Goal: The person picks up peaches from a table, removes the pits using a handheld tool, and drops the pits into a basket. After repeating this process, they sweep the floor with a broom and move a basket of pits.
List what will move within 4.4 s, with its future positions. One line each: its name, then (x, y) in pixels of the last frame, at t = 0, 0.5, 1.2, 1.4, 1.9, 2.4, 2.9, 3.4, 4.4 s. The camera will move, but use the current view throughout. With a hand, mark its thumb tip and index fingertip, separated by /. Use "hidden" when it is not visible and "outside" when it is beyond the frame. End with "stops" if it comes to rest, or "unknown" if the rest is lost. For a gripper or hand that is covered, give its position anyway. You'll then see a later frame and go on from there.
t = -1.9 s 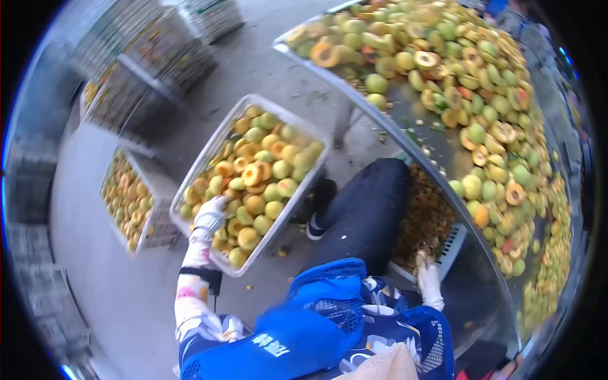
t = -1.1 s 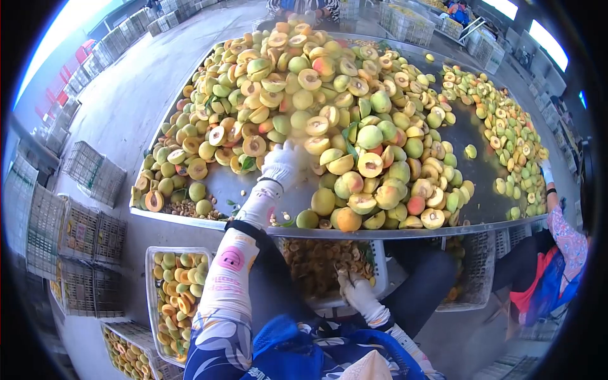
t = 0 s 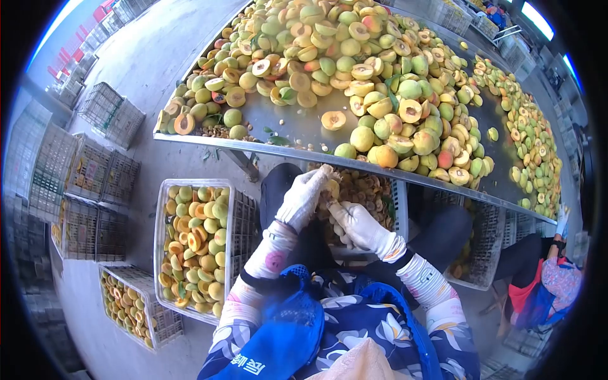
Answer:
wooden-handled pitting tool: (333, 203) (342, 225) (371, 220) (358, 228) (363, 215) (381, 210) (364, 235) (350, 249) (343, 233)
yellow peach half: (330, 187) (342, 201) (177, 217) hidden hidden hidden hidden hidden hidden
orange peach half: (333, 120) (333, 120) (333, 120) (333, 120) (333, 120) (332, 131) (325, 193) (347, 207) (332, 221)
left hand: (327, 169)/(334, 178) (340, 191)/(348, 190) (178, 217)/(179, 214) (163, 255)/(157, 251) (262, 138)/(265, 129) (342, 137)/(334, 122) (310, 178)/(323, 172) (326, 186)/(346, 182) (330, 184)/(346, 199)
right hand: (331, 205)/(335, 223) (349, 211)/(339, 237) (366, 223)/(373, 221) (356, 228)/(361, 233) (359, 219)/(366, 218) (390, 200)/(372, 223) (363, 231)/(365, 238) (354, 236)/(343, 261) (340, 230)/(346, 246)

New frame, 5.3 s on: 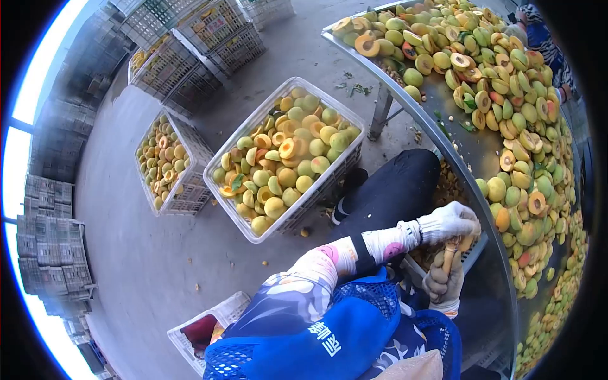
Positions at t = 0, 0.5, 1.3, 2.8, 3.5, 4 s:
wooden-handled pitting tool: (449, 255) (441, 255) (457, 254) (466, 224) (459, 247) (445, 258)
orange peach half: (464, 237) (245, 173) hidden hidden hidden hidden
yellow peach half: hidden hidden (487, 104) (476, 211) (471, 210) (251, 207)
left hand: (471, 223)/(470, 226) (252, 176)/(251, 165) (489, 125)/(479, 111) (482, 197)/(480, 204) (470, 186)/(472, 200) (253, 214)/(253, 203)
right hand: (462, 254)/(440, 266) (441, 254)/(435, 262) (457, 250)/(450, 259) (469, 224)/(453, 236) (468, 239)/(447, 253) (445, 253)/(440, 258)

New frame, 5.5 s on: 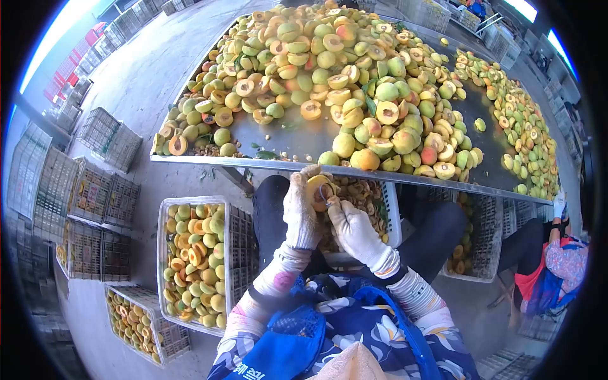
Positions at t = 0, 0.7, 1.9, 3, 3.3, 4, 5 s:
wooden-handled pitting tool: (333, 201) (318, 226) (348, 236) (338, 199) (330, 193) (326, 209) (346, 233)
pale yellow peach half: (319, 191) (320, 204) hidden hidden hidden hidden hidden
yellow peach half: (262, 117) (262, 117) (262, 117) (291, 164) (320, 181) (321, 188) (170, 231)
left hand: (300, 176)/(318, 170) (317, 190)/(329, 188) (166, 251)/(164, 253) (260, 140)/(288, 140) (300, 164)/(313, 159) (311, 177)/(316, 171) (173, 230)/(169, 225)
right hand: (331, 207)/(331, 213) (326, 213)/(315, 238) (342, 235)/(351, 240) (340, 200)/(339, 209) (330, 202)/(335, 207) (321, 204)/(323, 225) (343, 232)/(347, 242)

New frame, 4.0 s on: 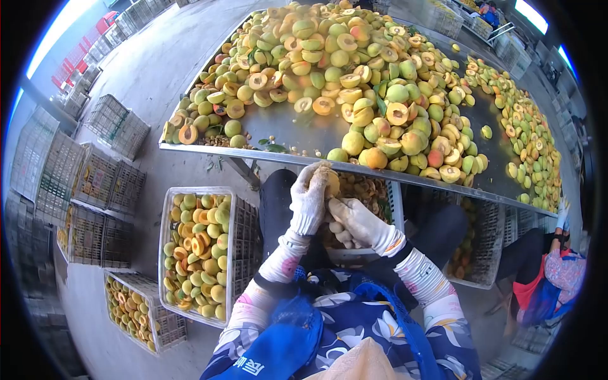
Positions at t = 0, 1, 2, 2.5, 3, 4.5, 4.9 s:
wooden-handled pitting tool: (333, 202) (350, 229) (347, 218) (346, 186) (329, 183) (324, 184) (324, 179)
yellow peach half: (330, 182) (175, 218) hidden hidden hidden hidden hidden
greenish peach half: (303, 104) (303, 104) (300, 100) (300, 153) (320, 169) stops
left hand: (321, 170)/(326, 165) (178, 217)/(175, 213) (310, 106)/(299, 99) (282, 133)/(300, 137) (305, 156)/(315, 153) (312, 154)/(320, 156) (317, 156)/(322, 155)
right hand: (330, 197)/(330, 218) (348, 228)/(351, 238) (341, 219)/(344, 224) (346, 191)/(350, 195) (326, 191)/(334, 196) (321, 179)/(318, 198) (322, 176)/(322, 199)

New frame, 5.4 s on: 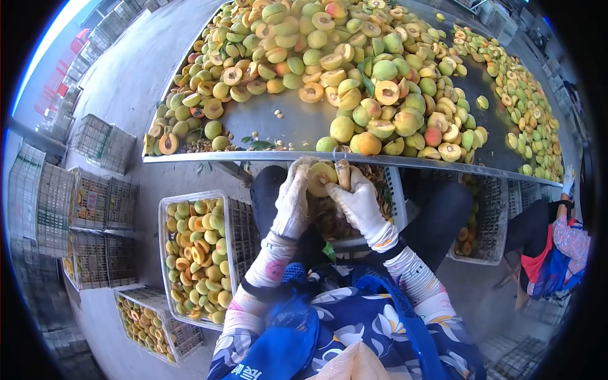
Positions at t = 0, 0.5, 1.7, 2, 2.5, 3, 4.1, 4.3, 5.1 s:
wooden-handled pitting tool: (342, 171) (342, 185) (340, 195) (337, 206) (336, 219) (329, 222) (334, 210) (330, 204) (324, 203)
greenish peach half: (321, 179) (328, 190) (333, 183) (333, 186) (335, 190) (328, 197) (333, 193) (331, 188) (324, 181)
left hand: (298, 164)/(313, 159) (311, 176)/(330, 167) (324, 171)/(331, 167) (330, 171)/(338, 174) (335, 175)/(337, 172) (324, 183)/(329, 182) (331, 173)/(343, 180) (331, 174)/(338, 180) (318, 167)/(329, 169)
right hand: (327, 186)/(333, 181) (338, 196)/(342, 181) (335, 202)/(342, 206) (335, 202)/(336, 220) (335, 201)/(333, 222) (327, 207)/(326, 228) (335, 195)/(332, 216) (325, 197)/(330, 217) (323, 188)/(319, 210)

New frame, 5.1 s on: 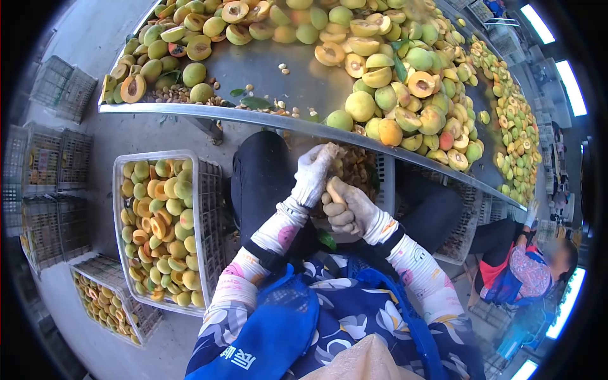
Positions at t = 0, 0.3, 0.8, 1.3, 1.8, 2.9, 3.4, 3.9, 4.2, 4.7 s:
wooden-handled pitting tool: (334, 193) (330, 190) (363, 177) (353, 205) (357, 219) (358, 217) (361, 206) (370, 176) (383, 180) (398, 173)
greenish peach half: (334, 164) (330, 168) (318, 166) (168, 252) hidden hidden hidden hidden hidden hidden
orange peach half: (329, 53) (329, 53) (329, 53) (329, 53) (329, 53) (329, 53) (329, 53) (329, 53) (335, 62) (337, 150)
left hand: (332, 147)/(340, 151) (316, 139)/(336, 150) (292, 140)/(320, 146) (171, 251)/(168, 239) (189, 246)/(179, 228) (173, 228)/(170, 227) (182, 212)/(165, 205) (287, 86)/(282, 71) (348, 69)/(330, 45) (327, 122)/(351, 130)
right hand: (336, 175)/(327, 200) (338, 177)/(324, 202) (363, 184)/(355, 196) (355, 197)/(349, 208) (359, 204)/(352, 214) (360, 195)/(352, 207) (362, 192)/(352, 206) (375, 178)/(359, 190) (383, 186)/(371, 191) (397, 184)/(385, 186)

